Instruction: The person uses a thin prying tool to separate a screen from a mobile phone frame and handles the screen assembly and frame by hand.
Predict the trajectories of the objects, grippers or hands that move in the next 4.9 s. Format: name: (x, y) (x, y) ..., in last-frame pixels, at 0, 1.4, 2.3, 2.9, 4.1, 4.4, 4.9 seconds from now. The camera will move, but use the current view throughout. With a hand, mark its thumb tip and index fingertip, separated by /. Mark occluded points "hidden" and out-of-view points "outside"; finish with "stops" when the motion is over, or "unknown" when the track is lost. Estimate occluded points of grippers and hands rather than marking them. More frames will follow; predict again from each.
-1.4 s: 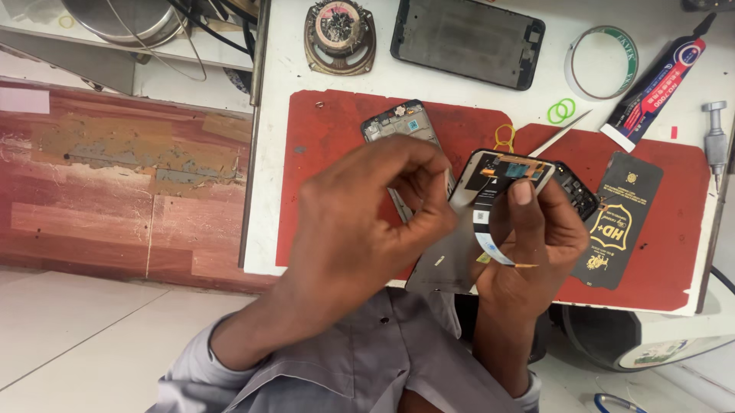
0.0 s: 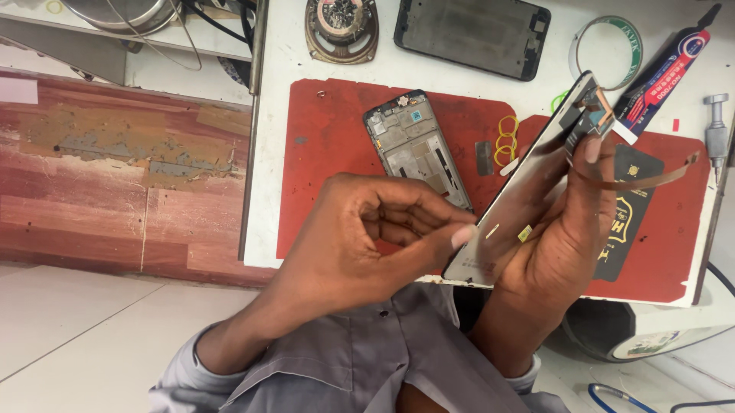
phone display panel with flex cable: (534, 184) (560, 128) (591, 142) (600, 175) (591, 144) (597, 145) (598, 183)
left hand: (459, 237)/(463, 230) (467, 222)/(472, 210) (455, 221)/(450, 222) (458, 223)/(448, 223) (474, 209)/(483, 195) (473, 207)/(478, 196) (458, 206)/(446, 209)
right hand: (604, 145)/(590, 135) (569, 164)/(548, 144) (569, 188)/(561, 182) (572, 212)/(571, 205) (587, 181)/(574, 153) (582, 188)/(585, 160) (562, 211)/(601, 189)

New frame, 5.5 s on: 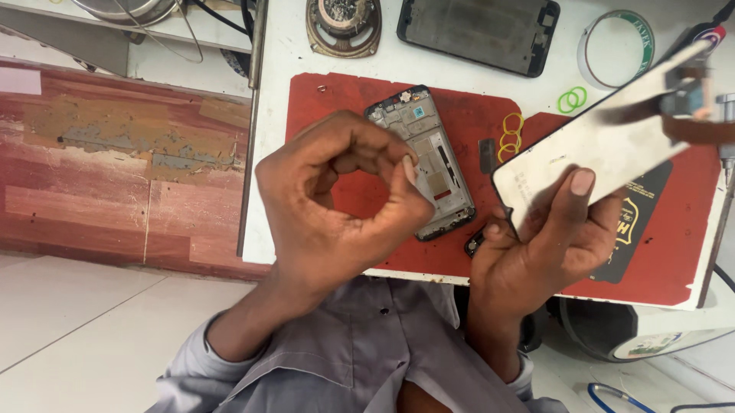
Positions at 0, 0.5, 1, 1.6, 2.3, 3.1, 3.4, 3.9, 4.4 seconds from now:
phone display panel with flex cable: (597, 143) (552, 133) (563, 133) (573, 136) (591, 153) (542, 137) (528, 126) (497, 121) (516, 123)
left hand: (400, 183)/(391, 171) (461, 193)/(472, 167) (458, 198)/(466, 181) (459, 199)/(464, 185) (449, 212)/(439, 204) (426, 187)/(421, 179) (428, 189)/(424, 177) (492, 216)/(481, 186) (496, 236)/(486, 211)
right hand: (580, 184)/(594, 150) (564, 164)/(542, 162) (560, 172)/(570, 127) (557, 182)/(563, 142) (561, 193)/(560, 185) (534, 172)/(533, 146) (549, 158)/(530, 156) (522, 157)/(484, 124) (528, 162)/(498, 142)

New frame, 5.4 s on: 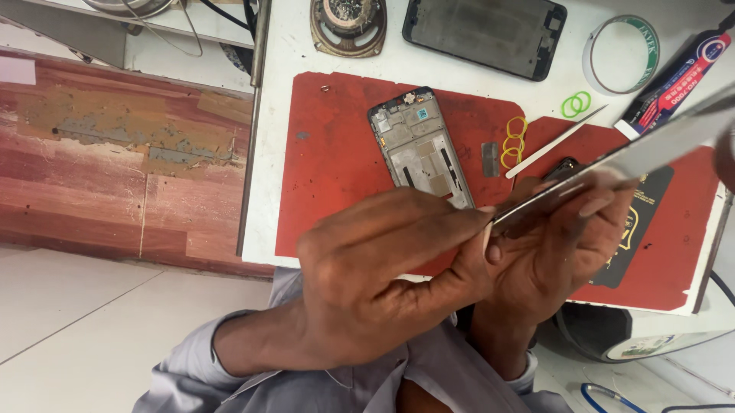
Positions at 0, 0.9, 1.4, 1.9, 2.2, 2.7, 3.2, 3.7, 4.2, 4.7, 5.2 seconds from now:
phone display panel with flex cable: (620, 163) (622, 206) (640, 159) (646, 172) (645, 178) (632, 163) (628, 181) (623, 152) (629, 148) (595, 136) (585, 135)
left hand: (486, 229)/(479, 209) (481, 226)/(462, 218) (504, 227)/(500, 197) (499, 228)/(501, 198) (499, 224)/(500, 187) (484, 203)/(483, 178) (479, 215)/(462, 194) (473, 202)/(473, 183) (476, 198)/(482, 169) (457, 182)/(464, 157) (461, 202)/(456, 175)
right hand: (594, 205)/(593, 169) (612, 236)/(596, 192) (631, 205)/(575, 189) (615, 215)/(579, 200) (624, 207)/(594, 186) (600, 202)/(598, 162) (595, 208)/(592, 182) (591, 190)/(579, 169) (597, 189)/(583, 160) (569, 178)/(551, 173) (560, 177)/(562, 158)

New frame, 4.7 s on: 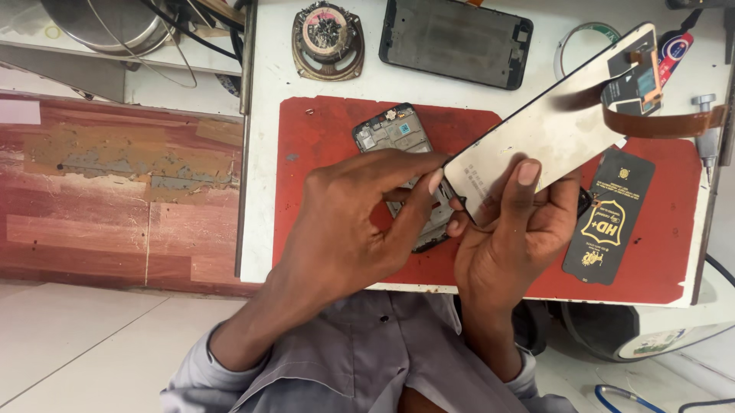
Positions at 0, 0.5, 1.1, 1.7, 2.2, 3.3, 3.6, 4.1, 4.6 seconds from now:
phone display panel with flex cable: (551, 128) (544, 129) (565, 127) (528, 129) (523, 133) (540, 126) (531, 128) (521, 130) (518, 132)
left hand: (433, 179)/(437, 156) (440, 198)/(432, 173) (440, 177)/(434, 145) (442, 189)/(456, 168) (449, 210)/(461, 191) (432, 208)/(432, 190) (440, 205)/(438, 189) (445, 190)/(454, 180) (445, 200)/(449, 189)
right hand: (535, 169)/(521, 167) (527, 168)/(530, 152) (512, 185)/(528, 171) (529, 185)/(510, 161) (537, 179)/(513, 159) (518, 188)/(507, 182) (519, 183)/(512, 158) (523, 183)/(504, 153) (518, 184)/(504, 152)

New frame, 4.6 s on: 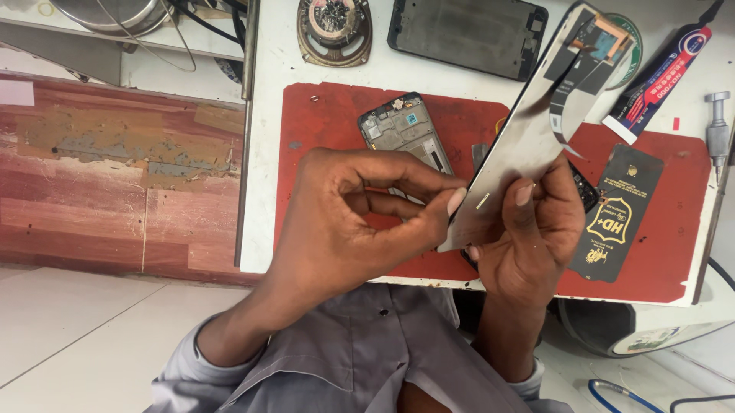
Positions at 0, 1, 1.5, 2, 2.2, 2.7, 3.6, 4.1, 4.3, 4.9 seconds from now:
phone display panel with flex cable: (532, 132) (509, 116) (509, 120) (497, 134) (507, 141) (522, 143) (525, 142) (539, 144) (537, 142) (566, 135)
left hand: (454, 201)/(458, 189) (428, 161)/(430, 143) (427, 170)/(427, 146) (426, 167)/(426, 152) (449, 183)/(454, 178) (447, 198)/(455, 180) (451, 216)/(437, 221) (472, 221)/(462, 205) (490, 242)/(485, 215) (534, 291)/(551, 212)
right hand: (529, 185)/(515, 152) (495, 155)/(499, 141) (494, 161)/(495, 142) (504, 173)/(490, 145) (525, 177)/(499, 153) (538, 181)/(513, 160) (529, 190)/(517, 153) (552, 182)/(520, 145) (561, 177)/(530, 142) (593, 170)/(551, 135)

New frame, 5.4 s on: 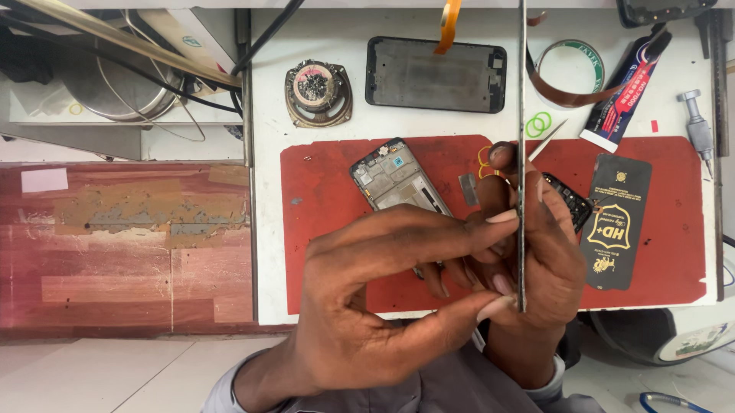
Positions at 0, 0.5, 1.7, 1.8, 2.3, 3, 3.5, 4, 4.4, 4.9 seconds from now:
phone display panel with flex cable: (523, 155) (380, 246) (357, 186) (354, 185) (312, 165) (292, 168) (287, 166) (286, 170) (284, 160) (286, 162)
thin metal prying tool: (536, 153) (536, 153) (524, 177) (512, 176) (433, 252) (419, 280) (425, 275) (415, 271) stops
left hand: (493, 311)/(491, 222) (453, 273)/(455, 205) (307, 170)/(381, 160) (302, 174)/(384, 155) (262, 173)/(346, 147) (249, 175)/(324, 144) (248, 176)/(305, 134) (250, 186)/(325, 163) (240, 171)/(266, 103) (263, 178)/(314, 149)
right hand: (548, 184)/(496, 169) (431, 244)/(422, 241) (538, 143)/(555, 130) (531, 142)/(537, 132) (444, 254)/(442, 230) (421, 269)/(431, 249) (420, 267)/(436, 249) (405, 267)/(419, 240) (408, 268)/(423, 239) (409, 262)/(418, 237)

